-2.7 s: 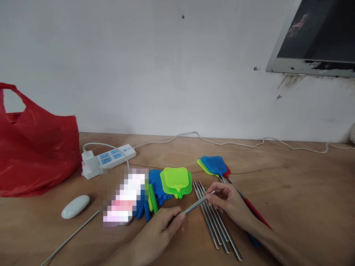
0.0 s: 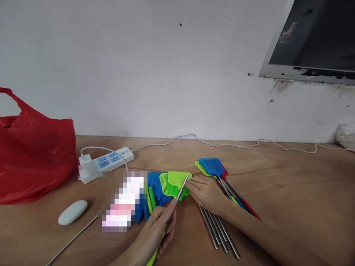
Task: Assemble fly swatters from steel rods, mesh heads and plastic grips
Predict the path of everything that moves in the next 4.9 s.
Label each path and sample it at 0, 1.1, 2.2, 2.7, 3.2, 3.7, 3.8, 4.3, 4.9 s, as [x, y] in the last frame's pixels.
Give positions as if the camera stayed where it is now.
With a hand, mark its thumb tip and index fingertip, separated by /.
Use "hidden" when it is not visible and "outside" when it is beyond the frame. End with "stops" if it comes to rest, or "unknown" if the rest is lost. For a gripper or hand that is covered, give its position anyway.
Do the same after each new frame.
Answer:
steel rod: [180, 192] [191, 201] [189, 200] [187, 202] [185, 205] [188, 213] [189, 212] [196, 204] [196, 202]
lime plastic grip: [158, 246] [166, 242] [166, 239] hidden hidden hidden hidden hidden hidden
lime mesh swatter head: [179, 179] [205, 171] [212, 172] [208, 174] [205, 179] [211, 180] [211, 180] [224, 170] [224, 169]
left hand: [177, 199]/[171, 227] [185, 209]/[175, 237] [188, 209]/[173, 238] [189, 210]/[172, 241] [188, 210]/[172, 239] [192, 221]/[184, 239] [192, 220]/[185, 241] [191, 219]/[180, 242] [188, 218]/[181, 238]
right hand: [190, 189]/[179, 186] [212, 176]/[210, 174] [211, 179]/[210, 173] [207, 185]/[203, 172] [203, 191]/[200, 179] [196, 200]/[195, 199] [196, 201]/[195, 201] [207, 186]/[208, 187] [207, 186]/[207, 189]

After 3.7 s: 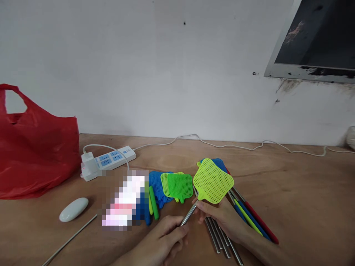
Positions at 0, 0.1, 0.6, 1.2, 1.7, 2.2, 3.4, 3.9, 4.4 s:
steel rod: [189, 214] [190, 213] [197, 205] [197, 203] [196, 205] [194, 208] [222, 193] [224, 194] [225, 192]
lime plastic grip: hidden hidden hidden hidden hidden hidden [218, 238] [245, 233] [243, 231]
lime mesh swatter head: [213, 181] [214, 181] [227, 171] [228, 170] [223, 177] [221, 179] [227, 155] [207, 164] [209, 163]
left hand: [193, 223]/[184, 241] [193, 222]/[186, 244] [192, 220]/[180, 244] [189, 219]/[181, 240] [191, 218]/[182, 240] [189, 221]/[181, 240] [194, 221]/[190, 243] [198, 228]/[188, 250] [199, 229]/[188, 251]
right hand: [198, 201]/[196, 200] [197, 202]/[196, 202] [209, 187]/[210, 188] [209, 187]/[209, 190] [213, 183]/[211, 186] [209, 187]/[210, 191] [222, 174]/[221, 179] [211, 179]/[217, 186] [216, 179]/[216, 177]

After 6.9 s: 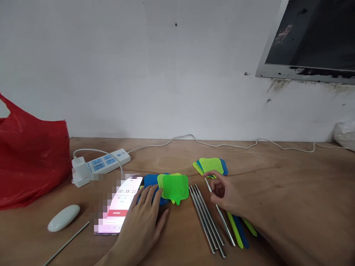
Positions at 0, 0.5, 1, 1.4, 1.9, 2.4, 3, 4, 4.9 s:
steel rod: [220, 213] [214, 189] [209, 194] [203, 192] [197, 198] [196, 203] [215, 187] [216, 193] [214, 196]
green plastic grip: hidden hidden [164, 207] [172, 221] [171, 222] [172, 226] [223, 233] [245, 235] [243, 237]
green mesh swatter head: [176, 187] [176, 187] [176, 187] [176, 187] [176, 187] [176, 187] [176, 187] [179, 207] [177, 203]
left hand: [163, 206]/[164, 191] [155, 203]/[159, 193] [167, 210]/[177, 198] [179, 221]/[182, 230] [180, 220]/[181, 227] [182, 224]/[182, 232] [176, 218]/[181, 197] [176, 218]/[175, 196] [179, 221]/[171, 192]
right hand: [212, 196]/[203, 180] [221, 174]/[219, 174] [218, 171]/[215, 178] [215, 173]/[211, 180] [205, 186]/[204, 189] [199, 197]/[200, 198] [212, 174]/[211, 186] [207, 177]/[209, 194] [203, 183]/[206, 201]

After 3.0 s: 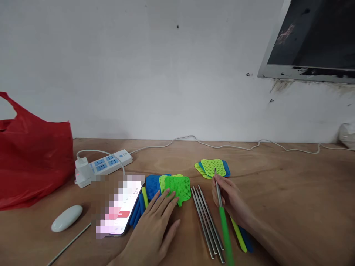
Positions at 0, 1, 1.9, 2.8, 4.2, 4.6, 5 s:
steel rod: [218, 189] [218, 195] [217, 198] [212, 225] [212, 217] [211, 218] [212, 201]
green plastic grip: [226, 236] [249, 240] [248, 241] [261, 251] [251, 245] [251, 246] [242, 242]
green mesh swatter head: [178, 188] [181, 209] [179, 205] [173, 196] [170, 190] [170, 191] [187, 165]
left hand: [178, 220]/[183, 199] [178, 220]/[177, 198] [182, 223]/[173, 194] [177, 211]/[168, 190] [166, 192]/[162, 177] [165, 193]/[160, 176] [168, 196]/[169, 182]
right hand: [214, 176]/[214, 188] [209, 179]/[211, 196] [205, 185]/[208, 203] [196, 215]/[201, 240] [199, 211]/[204, 231] [198, 209]/[201, 230] [204, 189]/[203, 206]

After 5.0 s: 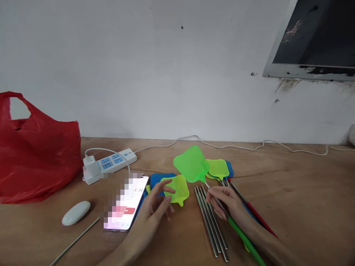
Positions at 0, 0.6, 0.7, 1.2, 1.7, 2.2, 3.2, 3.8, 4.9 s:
steel rod: [216, 199] [219, 190] [220, 190] [222, 194] hidden hidden [223, 193] stops
green plastic grip: [246, 241] [235, 229] [234, 229] [230, 235] stops
green mesh swatter head: [191, 164] [206, 159] [209, 162] [217, 169] stops
steel rod: [215, 219] [215, 219] [215, 219] [215, 219] [215, 219] [215, 219] [217, 217] [218, 194] [205, 196]
lime plastic grip: [149, 191] [149, 191] [149, 191] [149, 191] [149, 191] [158, 199] [177, 215] [176, 216] [177, 221]
left hand: [172, 193]/[173, 181] [176, 210]/[183, 212] [176, 210]/[183, 214] [174, 209]/[176, 196] [174, 212]/[180, 202] [164, 202]/[165, 187] [180, 217]/[190, 210] [183, 215]/[186, 223] [186, 216]/[185, 227]
right hand: [208, 188]/[207, 204] [213, 183]/[213, 173] [216, 184]/[215, 174] [220, 189]/[216, 187] [210, 196]/[209, 200] [211, 203]/[215, 207] [212, 201]/[217, 208] [216, 180]/[218, 186] [209, 190]/[204, 189]

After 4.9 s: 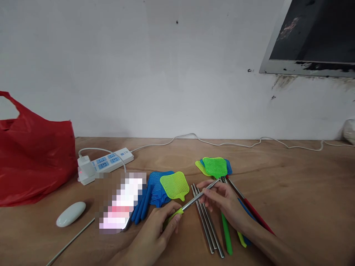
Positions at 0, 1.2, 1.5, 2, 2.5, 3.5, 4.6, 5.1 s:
steel rod: [200, 194] [219, 190] [216, 193] [214, 202] [210, 219] [212, 217] [213, 221] [212, 221]
lime plastic grip: [171, 219] [238, 238] [241, 240] [250, 240] [254, 247] [254, 246] [252, 252] [253, 252]
lime mesh swatter head: [175, 185] [174, 187] [177, 201] [177, 201] [173, 190] [171, 189] [172, 194] [171, 191]
left hand: [183, 214]/[181, 225] [177, 213]/[181, 198] [178, 212]/[173, 188] [181, 218]/[174, 188] [177, 206]/[168, 182] [164, 190]/[166, 178] [166, 189]/[166, 179] [164, 188]/[164, 181]
right hand: [205, 188]/[200, 187] [213, 173]/[211, 184] [208, 177]/[207, 186] [203, 189]/[198, 204] [195, 209]/[194, 228] [196, 208]/[194, 222] [192, 209]/[191, 224] [192, 207]/[192, 223]

